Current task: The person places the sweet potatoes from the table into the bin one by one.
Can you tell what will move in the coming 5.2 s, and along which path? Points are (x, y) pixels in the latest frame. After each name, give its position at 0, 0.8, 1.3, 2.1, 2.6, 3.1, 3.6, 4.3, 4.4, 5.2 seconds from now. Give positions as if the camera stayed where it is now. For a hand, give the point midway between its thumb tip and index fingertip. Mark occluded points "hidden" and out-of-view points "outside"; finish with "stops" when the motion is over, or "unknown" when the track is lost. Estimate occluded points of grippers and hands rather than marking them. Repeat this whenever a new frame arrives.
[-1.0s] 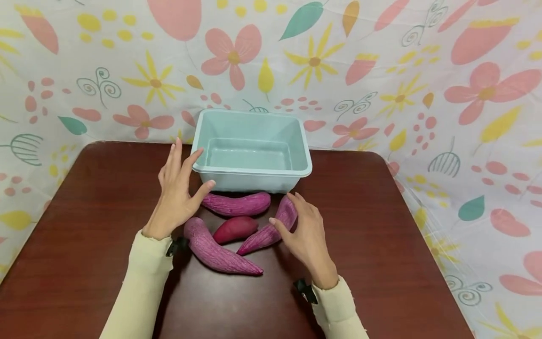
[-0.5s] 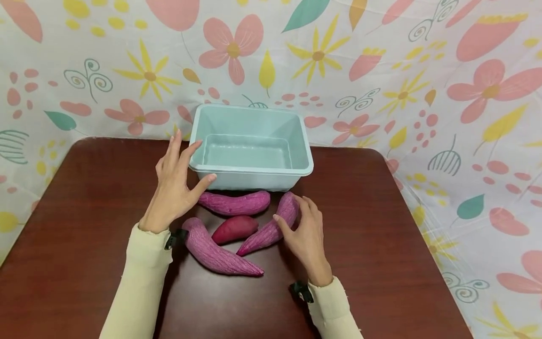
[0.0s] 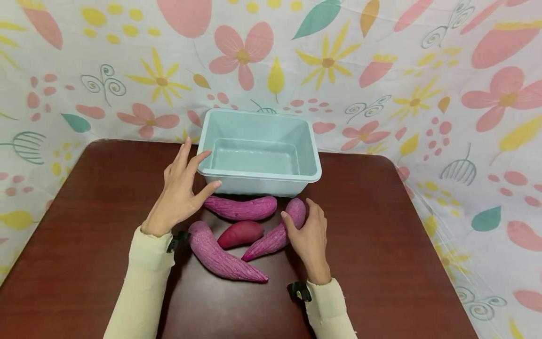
long purple sweet potato: (279, 236) (279, 236) (279, 236) (279, 236) (281, 237) (283, 237) (285, 235) (286, 234) (286, 234) (291, 230)
right hand: (304, 207) (307, 210) (305, 209) (303, 210) (305, 210) (309, 210) (310, 209) (313, 206) (313, 206) (317, 201)

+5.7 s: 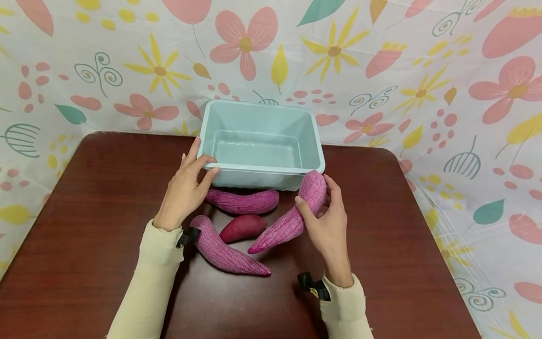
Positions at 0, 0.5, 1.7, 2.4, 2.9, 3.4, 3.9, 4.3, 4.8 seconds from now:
long purple sweet potato: (294, 220) (293, 208) (281, 164) (269, 144) (270, 139) (267, 145) (244, 159) stops
right hand: (320, 187) (320, 174) (306, 130) (295, 111) (296, 109) (294, 112) (293, 119) (292, 127) (286, 150)

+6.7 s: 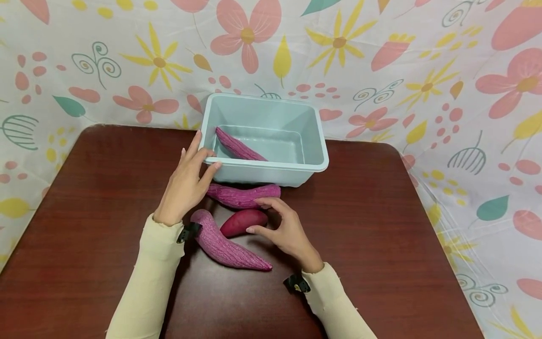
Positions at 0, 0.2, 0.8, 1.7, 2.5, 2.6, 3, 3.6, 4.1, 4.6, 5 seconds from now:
small dark red sweet potato: (244, 221) (244, 221) (243, 222) (242, 223) (249, 216) (250, 215) (249, 214) (246, 206) (247, 194) (249, 177) (243, 162)
right hand: (261, 215) (259, 217) (255, 221) (255, 225) (263, 217) (263, 216) (263, 214) (262, 207) (264, 194) (266, 180) (261, 164)

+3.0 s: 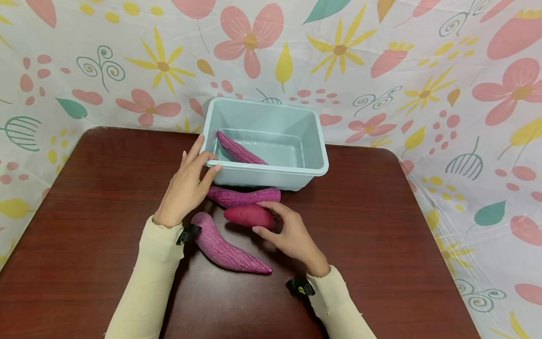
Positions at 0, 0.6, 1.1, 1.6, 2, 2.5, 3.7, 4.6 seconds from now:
small dark red sweet potato: (250, 217) (247, 209) (248, 197) (250, 180) (245, 164) (243, 145) (228, 157) (228, 157)
right hand: (263, 217) (263, 209) (265, 196) (268, 183) (262, 166) (258, 146) (251, 141) (264, 174)

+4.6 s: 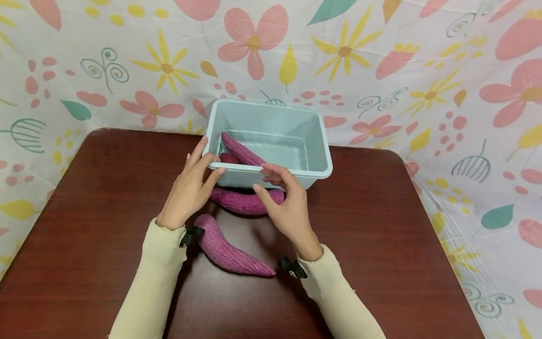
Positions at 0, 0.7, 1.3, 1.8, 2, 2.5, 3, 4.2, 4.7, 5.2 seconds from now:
curved light purple sweet potato: (226, 255) (226, 255) (226, 255) (226, 255) (226, 255) (227, 254) (230, 250) (242, 234) (248, 229) (263, 209)
right hand: (268, 177) (266, 223) (250, 243) (240, 258) (239, 260) (239, 257) (243, 255) (258, 242) (264, 236) (279, 217)

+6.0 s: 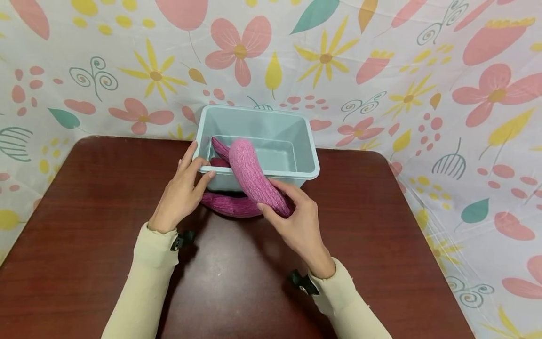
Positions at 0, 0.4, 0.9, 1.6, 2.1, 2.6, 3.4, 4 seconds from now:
curved light purple sweet potato: (255, 184) (258, 173) (257, 156) (260, 137) (263, 140) (271, 156) stops
right hand: (273, 193) (276, 180) (274, 162) (276, 144) (278, 145) (277, 150) (277, 173) (276, 191)

